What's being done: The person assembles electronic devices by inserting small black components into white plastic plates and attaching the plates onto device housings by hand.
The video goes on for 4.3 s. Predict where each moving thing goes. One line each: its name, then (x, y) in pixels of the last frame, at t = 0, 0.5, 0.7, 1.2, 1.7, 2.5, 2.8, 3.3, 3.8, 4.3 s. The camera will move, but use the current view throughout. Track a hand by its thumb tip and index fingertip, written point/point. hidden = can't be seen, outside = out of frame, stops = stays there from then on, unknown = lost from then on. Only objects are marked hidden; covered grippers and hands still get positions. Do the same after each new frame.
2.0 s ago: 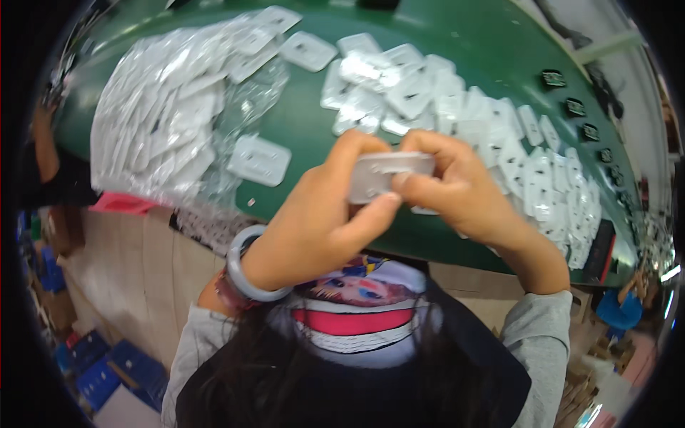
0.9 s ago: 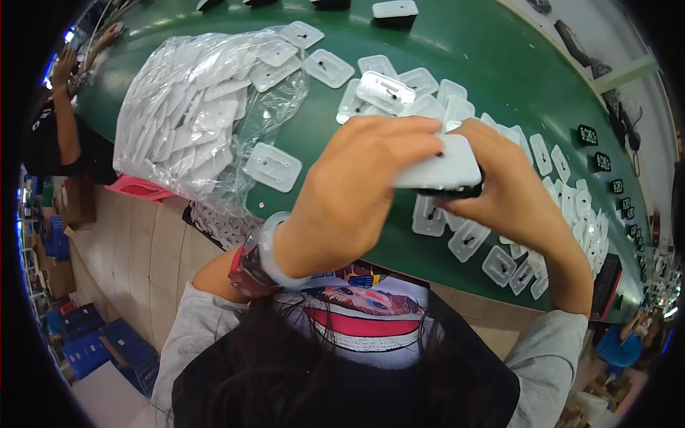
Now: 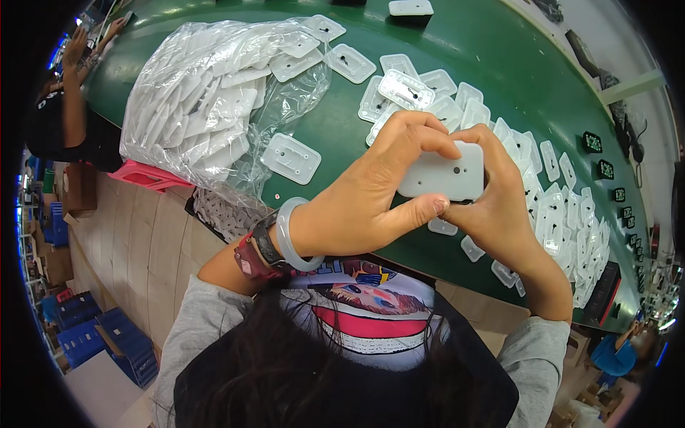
white plastic plate: (441, 171) (424, 163) (414, 168) (420, 175) (422, 168) (388, 165) (367, 139) (460, 29) (432, 18) (432, 18)
black device housing: (441, 177) (423, 166) (411, 165) (417, 156) (423, 146) (381, 138) (367, 117) (464, 42) (432, 29) (432, 29)
left hand: (432, 201)/(460, 150) (427, 192)/(430, 109) (415, 185)/(412, 99) (418, 192)/(411, 82) (428, 180)/(409, 85) (413, 192)/(405, 106) (400, 180)/(402, 113) (354, 178)/(359, 148) (356, 184)/(367, 171) (308, 190)/(318, 171)
right hand: (435, 199)/(444, 145) (440, 205)/(446, 140) (441, 205)/(445, 142) (447, 199)/(447, 139) (443, 197)/(442, 139) (443, 190)/(447, 115) (432, 178)/(428, 116) (483, 34)/(480, 38) (491, 68)/(488, 59) (432, 168)/(424, 164)

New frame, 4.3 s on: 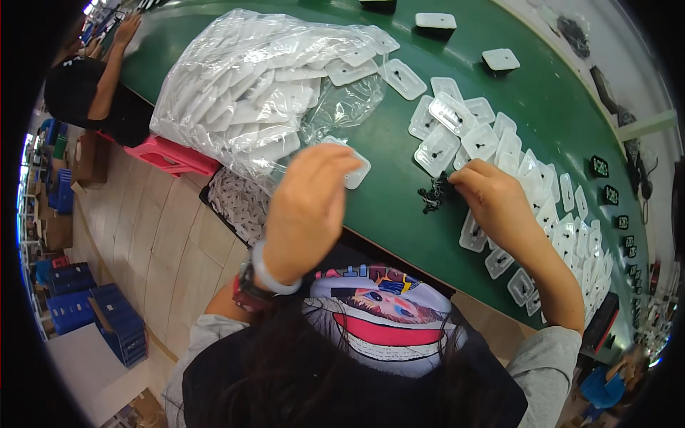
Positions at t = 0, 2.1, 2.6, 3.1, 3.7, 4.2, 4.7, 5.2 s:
white plastic plate: (351, 165) (362, 165) (458, 185) (457, 218) (459, 213) (458, 219) (456, 213) (448, 207)
small black component: hidden hidden (477, 218) (469, 241) (462, 238) (456, 235) (454, 229) (446, 230)
left hand: (351, 194)/(366, 178) (348, 166)/(354, 139) (475, 187)/(474, 154) (468, 179)/(476, 130) (468, 199)/(484, 130) (468, 196)/(482, 132) (458, 198)/(464, 128) (448, 200)/(450, 134)
right hand: (464, 187)/(457, 182) (482, 223)/(480, 233) (481, 245)/(486, 249) (470, 269)/(470, 261) (453, 268)/(456, 263) (458, 263)/(460, 263) (457, 260)/(458, 250) (447, 257)/(451, 244)

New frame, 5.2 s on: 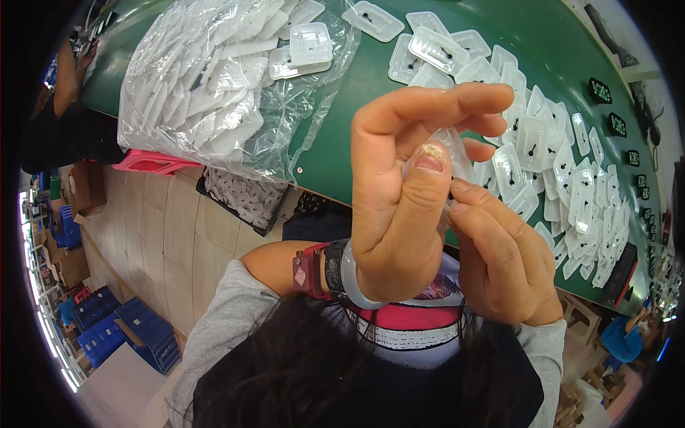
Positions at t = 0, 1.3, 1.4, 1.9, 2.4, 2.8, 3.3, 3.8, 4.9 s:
white plastic plate: (449, 171) (467, 137) (466, 145) (453, 151) (471, 142) (490, 133) (520, 118) (512, 139) (504, 135)
black device housing: (599, 91) (526, 108) (507, 115) (474, 130) (458, 106) (465, 111) (509, 118) (506, 136) (503, 110)
small black component: (451, 196) (456, 146) (456, 143) hidden hidden hidden (530, 122) (530, 142) hidden
left hand: (448, 162)/(440, 72) (432, 78)/(459, 89) (439, 82)/(470, 91) (442, 85)/(475, 91) (443, 79)/(465, 79) (448, 74)/(465, 76) (487, 130)/(501, 69) (489, 158)/(510, 91) (471, 145)/(485, 93)
right hand: (455, 227)/(459, 214) (523, 136)/(531, 85) (504, 147)/(510, 91) (483, 145)/(474, 100) (461, 158)/(442, 121) (469, 153)/(454, 125) (503, 169)/(533, 85) (507, 184)/(538, 103) (497, 154)/(501, 92)

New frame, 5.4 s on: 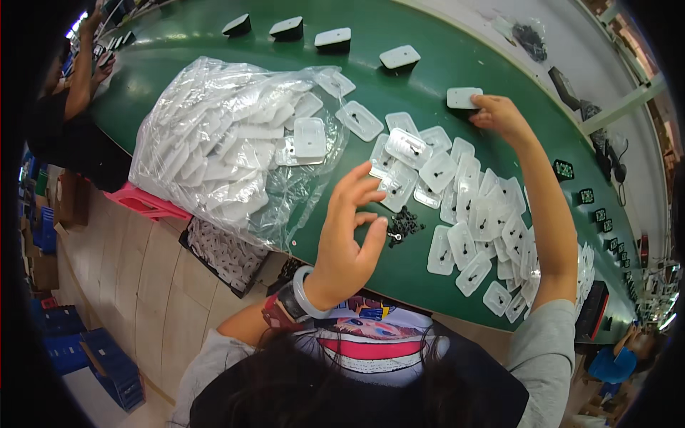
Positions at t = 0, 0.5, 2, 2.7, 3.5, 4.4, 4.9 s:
white plastic plate: (463, 97) (464, 95) (443, 101) stops
black device housing: (463, 110) (462, 106) (440, 111) stops
white plastic plate: (309, 138) (309, 138) (317, 145) (321, 167) (394, 202) (408, 209) (411, 220)
left hand: (382, 224)/(384, 186) (383, 230)/(393, 211) (315, 165)/(319, 140) (333, 177)/(328, 158) (399, 216)/(390, 177) (406, 238)/(407, 184) (408, 234)/(409, 188)
right hand: (478, 93)/(471, 94) (484, 102)/(486, 102) (443, 251)/(437, 225) (432, 233)/(430, 228) (440, 242)/(436, 231) (430, 233)/(423, 208) (452, 248)/(451, 231)

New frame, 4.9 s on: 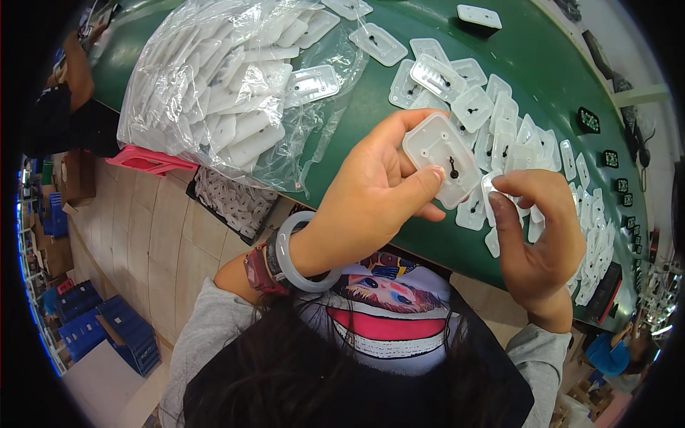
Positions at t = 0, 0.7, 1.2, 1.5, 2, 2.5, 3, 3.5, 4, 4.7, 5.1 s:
white plastic plate: (442, 160) (452, 163) (450, 169) (448, 140) (444, 105) (412, 69) (346, 51) (381, 117) (406, 133) (439, 161) (443, 163)
small black component: (453, 170) (466, 173) (463, 181) hidden hidden hidden hidden hidden hidden hidden hidden
left hand: (439, 178)/(441, 120) (451, 202)/(444, 121) (450, 211)/(440, 131) (455, 202)/(447, 117) (426, 116)/(413, 71) (398, 72)/(382, 44) (337, 56)/(343, 44) (376, 121)/(375, 93) (404, 149)/(400, 95) (431, 182)/(440, 129) (432, 180)/(444, 131)
right hand: (492, 201)/(496, 179) (472, 210)/(477, 213) (469, 207)/(469, 203) (437, 213)/(436, 204) (455, 179)/(444, 164) (463, 168)/(457, 156) (456, 168)/(451, 162) (457, 171)/(456, 168) (475, 169)/(474, 156) (461, 178)/(462, 169) (485, 187)/(483, 172)

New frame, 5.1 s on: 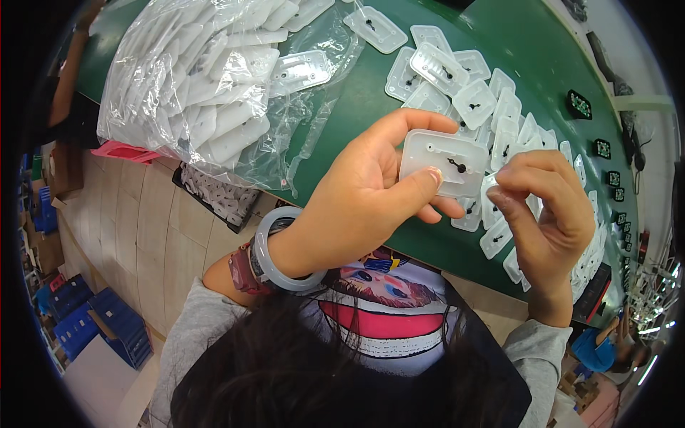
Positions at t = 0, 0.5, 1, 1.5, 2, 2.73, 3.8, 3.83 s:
white plastic plate: (443, 164) (447, 168) (465, 167) (466, 175) (457, 181) (432, 109) (451, 153) (449, 153)
black device housing: (579, 104) (579, 104) (579, 104) (579, 104) (579, 104) (566, 91) (442, 136) (439, 135)
small black component: (458, 166) (455, 166) (471, 163) (477, 174) (464, 147) (442, 110) (466, 161) (466, 161)
left hand: (432, 182)/(446, 127) (440, 188)/(449, 135) (449, 177)/(455, 134) (454, 191)/(455, 149) (444, 193)/(452, 167) (403, 94)/(437, 94) (452, 149)/(452, 112) (451, 148)/(450, 112)
right hand: (487, 192)/(487, 176) (476, 189)/(471, 184) (489, 197)/(486, 179) (488, 188)/(478, 151) (467, 198)/(462, 181) (564, 113)/(571, 87) (453, 182)/(455, 108) (453, 185)/(456, 110)

